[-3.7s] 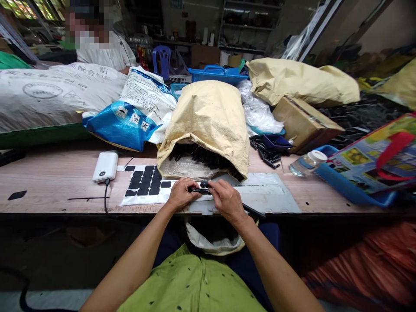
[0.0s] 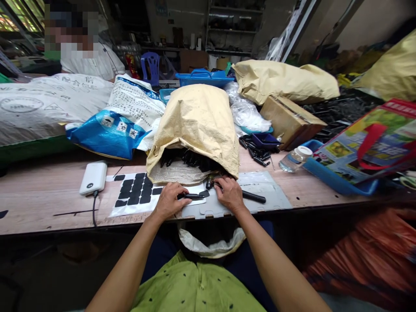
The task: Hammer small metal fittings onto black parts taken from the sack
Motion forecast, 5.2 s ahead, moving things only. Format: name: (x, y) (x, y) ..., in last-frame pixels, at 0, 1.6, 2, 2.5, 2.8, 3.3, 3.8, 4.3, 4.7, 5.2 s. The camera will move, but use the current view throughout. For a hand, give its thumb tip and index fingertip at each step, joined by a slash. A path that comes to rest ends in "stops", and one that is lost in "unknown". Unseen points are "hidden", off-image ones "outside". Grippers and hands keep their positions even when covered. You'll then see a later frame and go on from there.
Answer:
black plastic part: hidden hidden hidden hidden hidden hidden hidden (178, 170) (174, 171) (194, 196)
left hand: (190, 199)/(188, 195) (190, 198)/(190, 193) (191, 198)/(189, 193) (208, 238)/(208, 236) unknown
right hand: (216, 185)/(215, 182) (209, 187)/(204, 183) (218, 185)/(214, 182) stops

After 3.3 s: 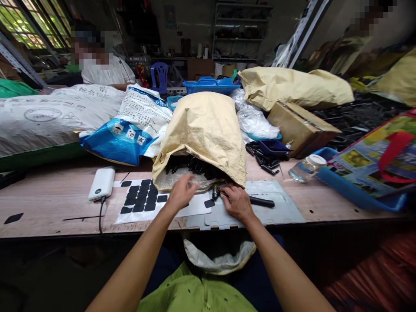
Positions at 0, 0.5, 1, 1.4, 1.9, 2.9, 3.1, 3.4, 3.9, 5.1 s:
small hammer with black handle: (244, 198) (244, 199) (245, 199) (244, 199) (243, 198) (244, 198) (243, 199) (234, 212) (234, 211) (242, 200)
black plastic part: hidden hidden (183, 177) (179, 179) (199, 205) (199, 206) (198, 205) (197, 205) (199, 204) (208, 226)
left hand: (198, 185)/(195, 181) (190, 167)/(184, 162) (184, 183)/(183, 171) (182, 180)/(177, 178) (197, 208)/(198, 204) (199, 208)/(198, 203) (199, 209)/(198, 203) (199, 209)/(199, 203) (199, 209)/(199, 203) (208, 230)/(210, 226)
right hand: (223, 195)/(221, 190) (223, 195)/(221, 191) (223, 195)/(222, 191) (223, 194)/(221, 191) (223, 194)/(222, 191) (223, 194)/(222, 191) (222, 193)/(220, 191) (212, 199)/(207, 194) (210, 201)/(205, 196) (220, 198)/(220, 194)

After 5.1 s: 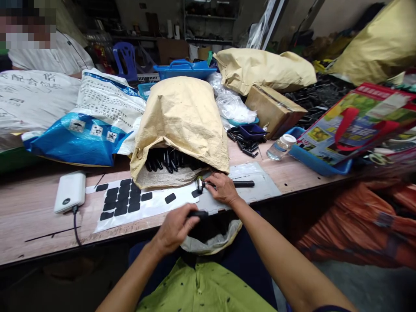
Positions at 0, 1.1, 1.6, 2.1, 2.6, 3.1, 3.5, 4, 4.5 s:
black plastic part: hidden hidden hidden hidden hidden (169, 173) (180, 189) (186, 194) (185, 193)

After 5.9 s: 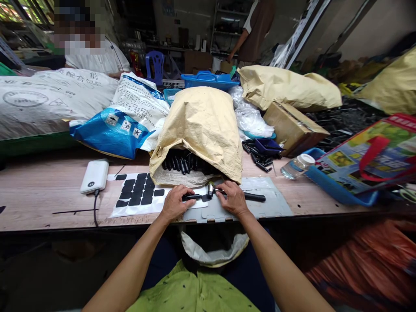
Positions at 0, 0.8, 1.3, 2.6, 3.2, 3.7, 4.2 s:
small hammer with black handle: (237, 194) (225, 204) (228, 205) (239, 193) stops
left hand: (194, 199)/(194, 194) (195, 198)/(194, 196) (195, 199)/(196, 195) (200, 236)/(205, 224) (212, 244)/(211, 242) (185, 172)/(181, 174) (185, 171)/(181, 173)
right hand: (218, 192)/(217, 189) (203, 194)/(197, 188) (206, 195)/(201, 190) (220, 191)/(219, 188) stops

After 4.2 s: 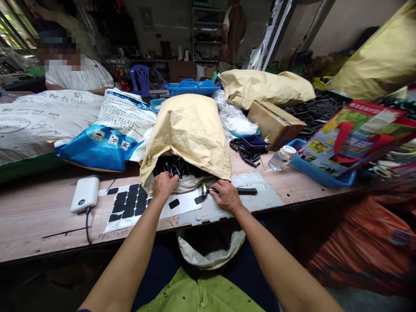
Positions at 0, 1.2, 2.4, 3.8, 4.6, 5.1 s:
small hammer with black handle: (230, 192) (230, 191) (225, 202) (233, 191) stops
black plastic part: hidden (190, 200) (189, 200) (214, 243) hidden hidden
left hand: (177, 176)/(173, 179) (189, 203)/(188, 198) (189, 203)/(189, 199) (213, 243)/(211, 245) (205, 240)/(199, 240) (181, 172)/(178, 175)
right hand: (212, 191)/(211, 189) (212, 191)/(211, 189) (203, 196)/(198, 192) (215, 189)/(212, 187) stops

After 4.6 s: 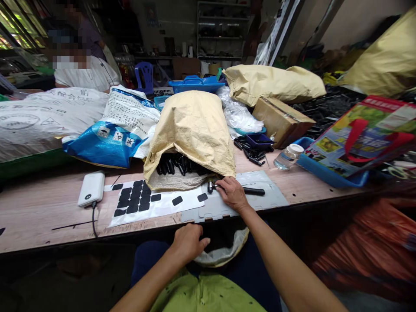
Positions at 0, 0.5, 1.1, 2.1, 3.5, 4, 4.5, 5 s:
small hammer with black handle: (237, 190) (237, 189) (236, 190) (236, 189) (223, 207) (235, 191) stops
left hand: (208, 238)/(202, 238) (185, 169)/(181, 172) (192, 200)/(191, 197) (194, 202)/(191, 197) (192, 201)/(190, 198) (190, 201)/(188, 196) (194, 202)/(194, 199) (195, 235)/(195, 232)
right hand: (218, 187)/(216, 184) (218, 187)/(217, 185) (218, 187)/(216, 185) (219, 187)/(216, 183) (204, 197)/(197, 193) (218, 187)/(214, 185) stops

